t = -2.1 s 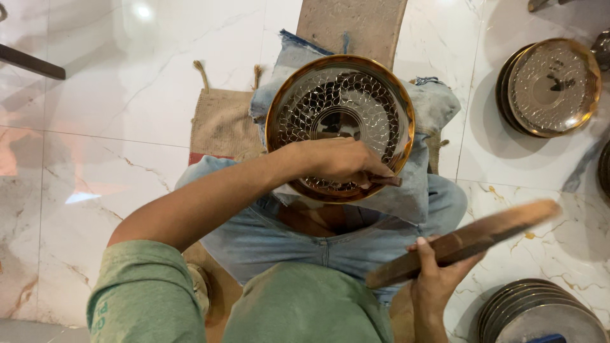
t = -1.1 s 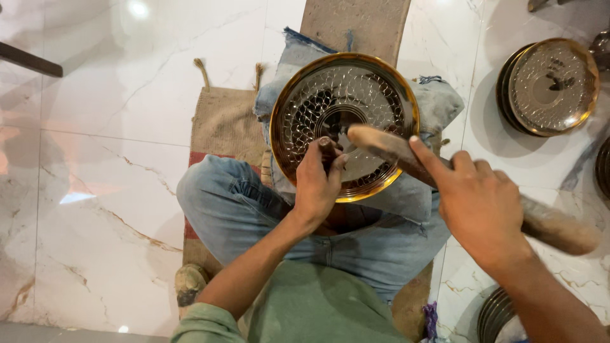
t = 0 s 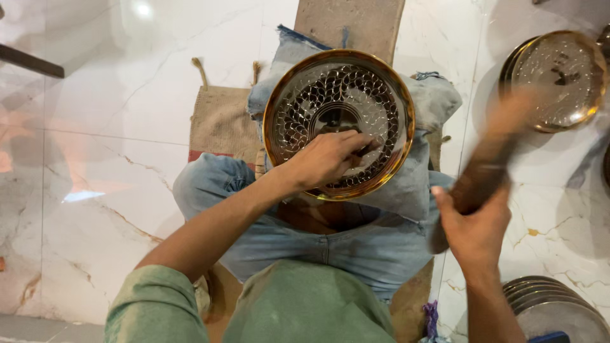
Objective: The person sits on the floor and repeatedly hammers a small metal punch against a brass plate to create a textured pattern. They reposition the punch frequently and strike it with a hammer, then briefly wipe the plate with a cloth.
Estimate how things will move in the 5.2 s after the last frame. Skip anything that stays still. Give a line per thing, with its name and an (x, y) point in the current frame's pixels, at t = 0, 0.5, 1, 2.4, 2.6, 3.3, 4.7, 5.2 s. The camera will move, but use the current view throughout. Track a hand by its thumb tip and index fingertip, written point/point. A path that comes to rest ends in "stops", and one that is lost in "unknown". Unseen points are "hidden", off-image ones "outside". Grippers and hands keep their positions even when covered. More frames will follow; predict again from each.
small metal punch: (363, 149) (379, 171) (381, 168) (315, 144) (312, 145) (368, 149) (341, 134) (316, 134)
long wooden mallet stick: (481, 171) (469, 223) (466, 236) (475, 151) (368, 97) (453, 171) (436, 120) (410, 109)
left hand: (361, 161)/(374, 138) (367, 181)/(392, 169) (364, 177)/(393, 166) (333, 145)/(322, 142) (332, 145)/(320, 142) (359, 165)/(376, 145) (345, 152)/(346, 128) (333, 141)/(320, 132)
right hand: (435, 189)/(485, 154) (419, 224)/(461, 207) (418, 228)/(474, 220) (437, 146)/(394, 99) (404, 142)/(375, 73) (435, 190)/(480, 155) (448, 155)/(437, 106) (415, 140)/(413, 76)

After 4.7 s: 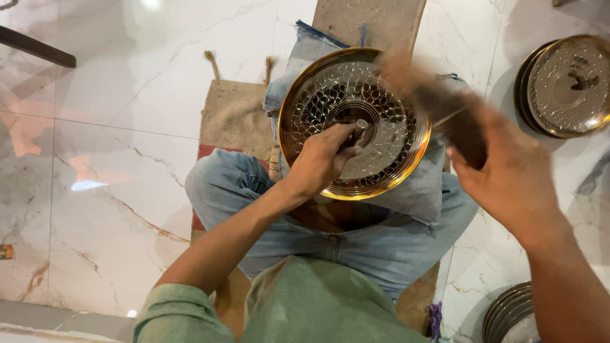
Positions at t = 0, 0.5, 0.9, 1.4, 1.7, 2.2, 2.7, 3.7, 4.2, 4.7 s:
small metal punch: (355, 133) (329, 132) (342, 137) (373, 138) (365, 135) (229, 115) (234, 127) (210, 130) (220, 125) (228, 123)
long wooden mallet stick: (456, 124) (434, 113) (483, 162) (533, 183) (476, 178) (449, 218) (399, 262) stops
textured brass plate: (355, 124) (355, 124) (355, 124) (355, 124) (355, 124) (355, 124) (355, 124) (587, 93) (586, 86) (586, 86)
smooth brass plate with circle outlines: hidden hidden hidden hidden hidden hidden hidden outside outside (561, 159)
left hand: (358, 152)/(360, 128) (346, 140)/(333, 131) (353, 144)/(349, 125) (362, 154)/(383, 132) (360, 147)/(372, 125) (247, 116)/(239, 106) (245, 125)/(239, 118) (225, 125)/(217, 117) (234, 120)/(223, 112) (242, 118)/(232, 110)
right hand: (463, 159)/(455, 109) (431, 143)/(435, 78) (449, 161)/(435, 94) (463, 184)/(533, 159) (448, 180)/(460, 130) (423, 217)/(470, 199) (422, 194)/(441, 176) (583, 128)/(579, 126) outside unknown

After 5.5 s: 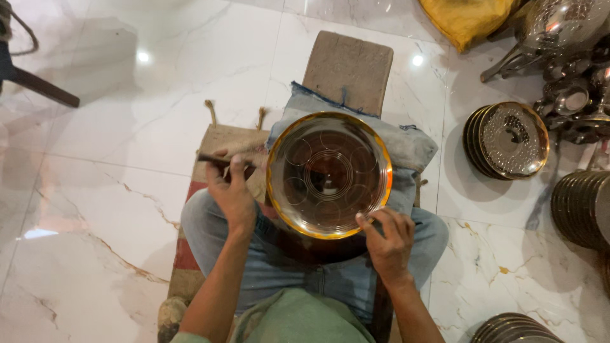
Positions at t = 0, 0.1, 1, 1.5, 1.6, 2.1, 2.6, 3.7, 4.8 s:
small metal punch: (224, 161) (244, 155) (246, 133) (256, 155) (252, 162) (254, 163) (278, 144) (284, 155) (272, 152)
smooth brass plate with circle outlines: (329, 175) (332, 177) (340, 161) (333, 163) (330, 163) (331, 160) (345, 161) (349, 161) (341, 165)
purple and pale blue rag: outside outside outside outside outside outside (498, 215) (290, 146) (319, 252)
left hand: (240, 157)/(233, 150) (255, 149)/(246, 143) (257, 127)/(253, 117) (270, 154)/(269, 145) (267, 162)/(267, 153) (267, 162)/(268, 155) (287, 140)/(285, 137) (293, 147)/(291, 144) (282, 142)/(277, 140)
right hand: (369, 224)/(359, 215) (378, 223)/(370, 214) (401, 217)/(414, 199) (431, 191)/(429, 180) (433, 224)/(443, 212) outside/(425, 338) (461, 226)/(477, 206) (301, 168)/(294, 143) (339, 257)/(338, 251)

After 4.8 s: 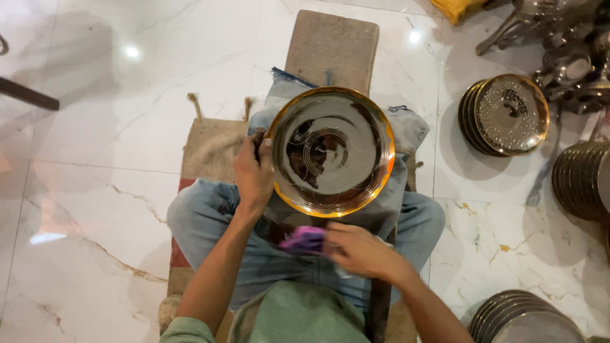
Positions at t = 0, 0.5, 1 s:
small metal punch: (258, 144) (283, 139) (347, 167)
long wooden mallet stick: (380, 297) (380, 297) (479, 265)
purple and pale blue rag: (313, 243) (450, 335) hidden
left hand: (267, 133)/(263, 130) (284, 150)/(290, 132) (346, 186)/(356, 158)
right hand: (335, 246)/(334, 240) (385, 292)/(407, 271) (415, 271)/(444, 256)

